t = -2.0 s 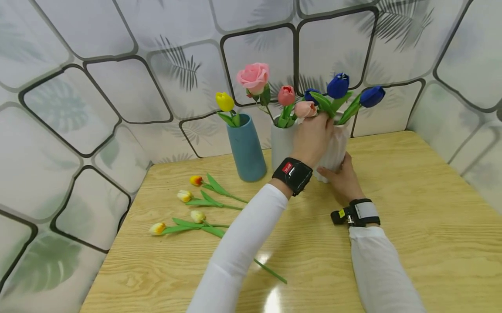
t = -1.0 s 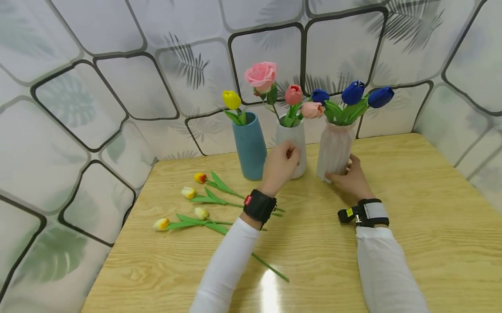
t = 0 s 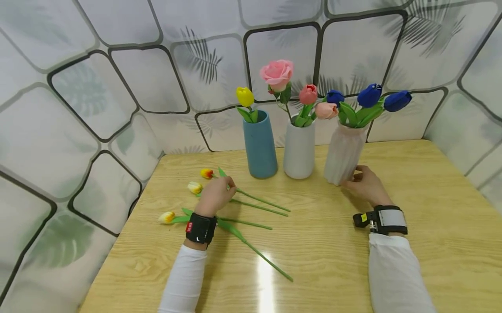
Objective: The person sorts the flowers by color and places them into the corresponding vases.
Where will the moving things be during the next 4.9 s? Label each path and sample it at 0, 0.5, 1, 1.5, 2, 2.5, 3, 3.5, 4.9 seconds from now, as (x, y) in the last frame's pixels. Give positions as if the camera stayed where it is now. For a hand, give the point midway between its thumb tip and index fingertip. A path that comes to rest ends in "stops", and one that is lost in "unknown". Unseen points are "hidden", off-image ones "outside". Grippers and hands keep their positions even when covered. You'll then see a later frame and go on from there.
cream and yellow tulip: (232, 201) (232, 201) (218, 198) (219, 196) (218, 193) (214, 194) (210, 196) (209, 197) (219, 189)
left hand: (236, 188) (248, 203) (252, 205) (257, 189) (254, 181) (245, 186) (250, 185) (249, 184) (248, 165)
right hand: (347, 175) (348, 174) (348, 174) (350, 178) (346, 183) (329, 185) (306, 187) (287, 177) (268, 150)

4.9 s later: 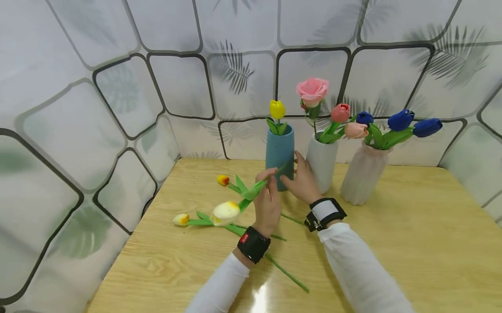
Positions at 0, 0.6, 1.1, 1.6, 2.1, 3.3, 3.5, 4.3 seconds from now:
cream and yellow tulip: (251, 194) (275, 186) (287, 158) (293, 133) (302, 111) (279, 127) stops
orange and yellow tulip: (242, 189) (242, 189) (242, 189) (242, 189) (242, 189) (242, 189) (242, 189) (252, 194)
left hand: (273, 174) (287, 149) (293, 142) (287, 130) (288, 127) (281, 138) (279, 154) (265, 207)
right hand: (288, 161) (288, 154) (284, 157) (286, 155) (284, 155) (287, 160) (291, 165) (291, 186)

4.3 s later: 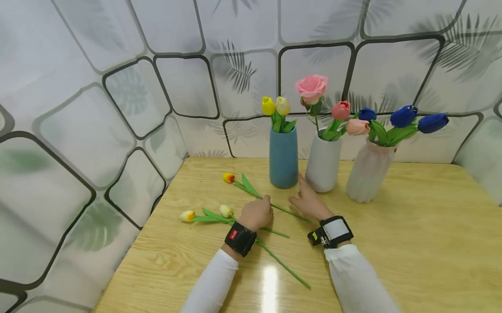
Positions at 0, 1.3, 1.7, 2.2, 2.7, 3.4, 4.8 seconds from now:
orange and yellow tulip: (254, 192) (246, 199) (250, 192) (254, 192) (255, 192) (252, 191) (242, 175)
left hand: (269, 204) (276, 211) (272, 206) (280, 199) (278, 200) (275, 197) (270, 185)
right hand: (294, 184) (294, 191) (291, 194) (290, 193) (292, 188) (293, 189) (293, 170)

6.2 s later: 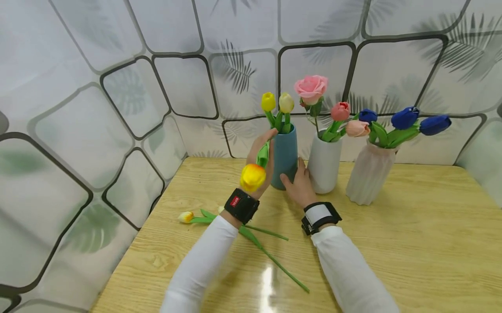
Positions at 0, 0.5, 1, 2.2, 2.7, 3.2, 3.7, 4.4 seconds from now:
orange and yellow tulip: (262, 157) (287, 116) (276, 118) (279, 124) stops
left hand: (275, 138) (282, 130) (281, 133) (265, 176) (269, 201) (268, 236) (270, 229) (273, 213)
right hand: (292, 166) (293, 164) (294, 163) (292, 177) (291, 189) (294, 190) stops

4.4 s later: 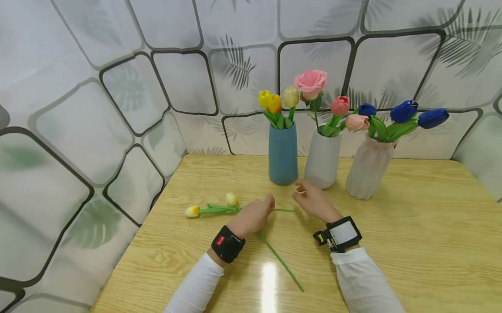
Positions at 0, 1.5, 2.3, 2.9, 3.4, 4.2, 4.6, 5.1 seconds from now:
white and yellow tulip: (225, 210) (230, 205) (235, 205) (244, 199) (240, 198) (240, 200) (236, 199) (230, 200)
pale cream tulip: (260, 235) (263, 236) (263, 236) (263, 236) (253, 215) (253, 216) (253, 216) (247, 217)
left hand: (273, 209) (276, 207) (283, 216) (289, 209) (281, 203) (279, 209) (280, 207) (275, 202)
right hand: (294, 187) (287, 199) (294, 194) (298, 191) (299, 191) (299, 192) (297, 182) (294, 169)

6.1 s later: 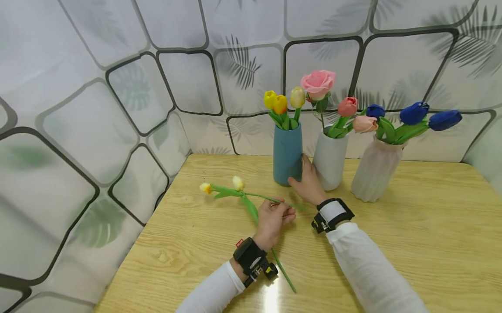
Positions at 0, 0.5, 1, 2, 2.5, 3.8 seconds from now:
white and yellow tulip: (237, 193) (262, 189) (267, 191) (270, 197) stops
pale cream tulip: (253, 211) (268, 205) (271, 208) (276, 223) (282, 211) (254, 197)
left hand: (286, 201) (284, 205) (292, 210) (275, 246) (292, 219) (280, 198)

